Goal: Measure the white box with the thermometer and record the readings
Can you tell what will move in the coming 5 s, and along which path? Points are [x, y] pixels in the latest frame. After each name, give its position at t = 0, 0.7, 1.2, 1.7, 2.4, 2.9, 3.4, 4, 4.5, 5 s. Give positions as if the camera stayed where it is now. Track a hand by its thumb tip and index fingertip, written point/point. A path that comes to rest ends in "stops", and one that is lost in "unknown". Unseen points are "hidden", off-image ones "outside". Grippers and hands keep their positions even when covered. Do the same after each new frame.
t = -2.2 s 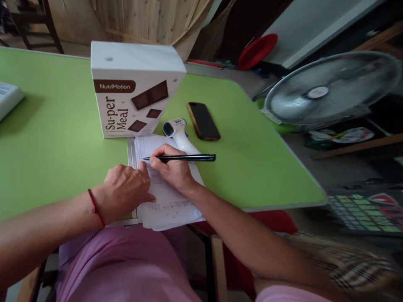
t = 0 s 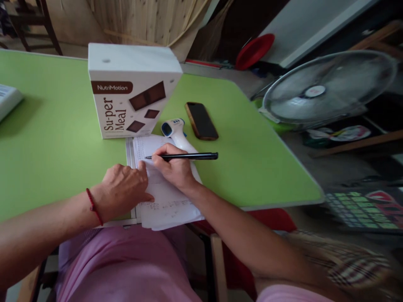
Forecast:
white Super Meal box: [130, 96] [130, 96] [130, 96] [130, 96] [140, 106] [138, 111] stops
black pen: [183, 156] [182, 157] [159, 161] [161, 153] [163, 161] [159, 165] stops
white and blue infrared thermometer: [178, 135] [178, 135] [178, 135] [178, 135] [178, 135] [177, 134] [217, 122] [155, 172] stops
left hand: [150, 197]/[141, 162] [150, 198]/[140, 162] [148, 198]/[138, 168] [118, 100]/[66, 64] [127, 133]/[125, 121] [128, 139]/[136, 123] [131, 145]/[139, 129] stops
right hand: [154, 156]/[155, 159] [154, 155]/[155, 159] [169, 146]/[155, 136] [157, 155]/[155, 152] [157, 154]/[157, 155] [170, 141]/[178, 135] [198, 141]/[192, 129] [147, 172]/[143, 168] stops

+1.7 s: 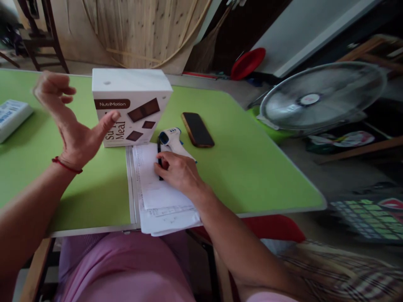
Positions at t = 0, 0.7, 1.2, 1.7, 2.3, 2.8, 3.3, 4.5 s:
white Super Meal box: [129, 109] [140, 118] [138, 122] [140, 124] stops
black pen: [160, 160] [162, 168] [157, 171] stops
white and blue infrared thermometer: [174, 142] [174, 142] [175, 142] [207, 133] [151, 177] [151, 177] [153, 177] [213, 134]
left hand: [119, 114]/[76, 84] [127, 142]/[127, 130] [129, 148]/[136, 133] [132, 153]/[139, 138] [130, 154]/[138, 137] [129, 153]/[137, 138] [130, 153]/[137, 138] [129, 155]/[138, 141]
right hand: [157, 162]/[155, 159] [157, 161]/[158, 162] [170, 149]/[177, 143] [194, 149]/[189, 138] [146, 178]/[143, 175] [143, 180]/[141, 175] [145, 180]/[142, 174] [196, 137]/[194, 139]

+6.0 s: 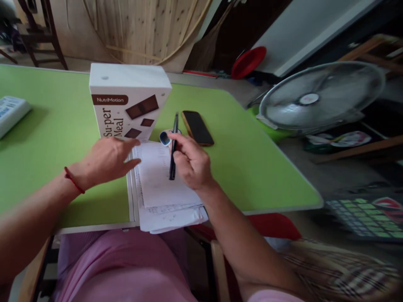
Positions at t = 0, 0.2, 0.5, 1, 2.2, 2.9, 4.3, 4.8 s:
black pen: [174, 148] [174, 152] [181, 166] [180, 161] [178, 166] [177, 166] [182, 162] [181, 164]
left hand: [139, 160]/[134, 149] [147, 187]/[140, 165] [151, 203]/[141, 173] stops
right hand: [172, 153]/[162, 137] [165, 160]/[171, 142] [171, 157]/[154, 155] [153, 163]/[156, 164] [152, 165]/[155, 169] [152, 165]/[156, 169] [157, 163]/[159, 167] [156, 164]/[159, 168]

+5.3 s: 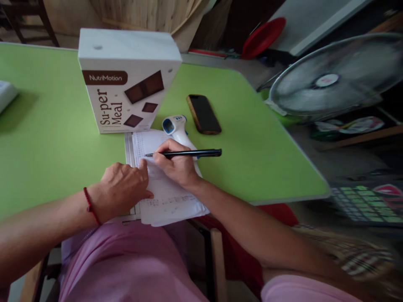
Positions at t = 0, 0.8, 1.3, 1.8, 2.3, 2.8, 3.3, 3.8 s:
white Super Meal box: [126, 86] [126, 86] [126, 86] [128, 85] [140, 104] [144, 102] stops
black pen: [184, 154] [183, 162] [156, 157] [164, 150] [166, 160] stops
white and blue infrared thermometer: [179, 133] [179, 133] [179, 133] [179, 133] [182, 129] [168, 171] [158, 163] [158, 162]
right hand: [156, 153]/[159, 158] [165, 147]/[156, 146] [157, 153]/[152, 143] [161, 150]/[160, 151] [175, 133]/[181, 125] [164, 173]/[151, 159] [149, 164]/[146, 164] [149, 163]/[144, 164]

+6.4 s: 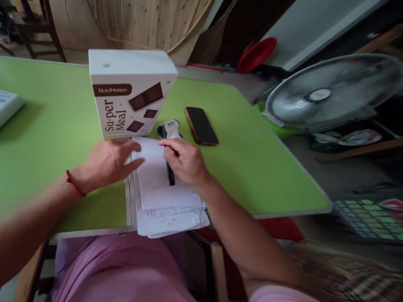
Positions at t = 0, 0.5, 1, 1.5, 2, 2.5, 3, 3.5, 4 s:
black pen: [169, 165] [183, 161] [183, 169] [180, 171] [180, 170] [180, 170] [183, 169] [182, 169] [186, 165]
left hand: [140, 160]/[134, 153] [149, 203]/[143, 175] [149, 204]/[142, 172] [149, 205]/[142, 175] [149, 204]/[141, 175] [149, 204]/[141, 176] [148, 203]/[140, 176] stops
right hand: [166, 150]/[155, 144] [163, 151]/[151, 152] [149, 168]/[153, 171] [147, 169]/[151, 172] [148, 168]/[152, 172] [149, 168]/[153, 172] [150, 167]/[155, 171] [151, 167]/[155, 171] [153, 165]/[157, 169]

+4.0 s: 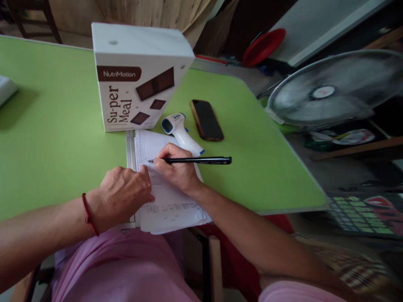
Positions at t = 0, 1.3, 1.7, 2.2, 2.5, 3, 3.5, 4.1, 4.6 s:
white Super Meal box: [137, 83] [137, 83] [137, 83] [137, 83] [137, 83] [136, 78] [149, 94] stops
black pen: [190, 160] [187, 162] [190, 160] [162, 162] [156, 158] [165, 154] [166, 158] [166, 158] hidden
white and blue infrared thermometer: [180, 133] [180, 133] [180, 133] [180, 133] [180, 133] [180, 133] [182, 132] [207, 113] [173, 166]
left hand: [150, 197]/[140, 173] [150, 198]/[141, 170] [150, 197]/[142, 171] [158, 164]/[145, 161] unknown
right hand: [156, 159]/[161, 164] [153, 160]/[158, 164] [156, 157]/[161, 162] [171, 144]/[158, 136] [156, 156]/[155, 144] [163, 152]/[160, 148] [173, 138]/[177, 131] [197, 122]/[200, 113] [161, 165]/[150, 155]

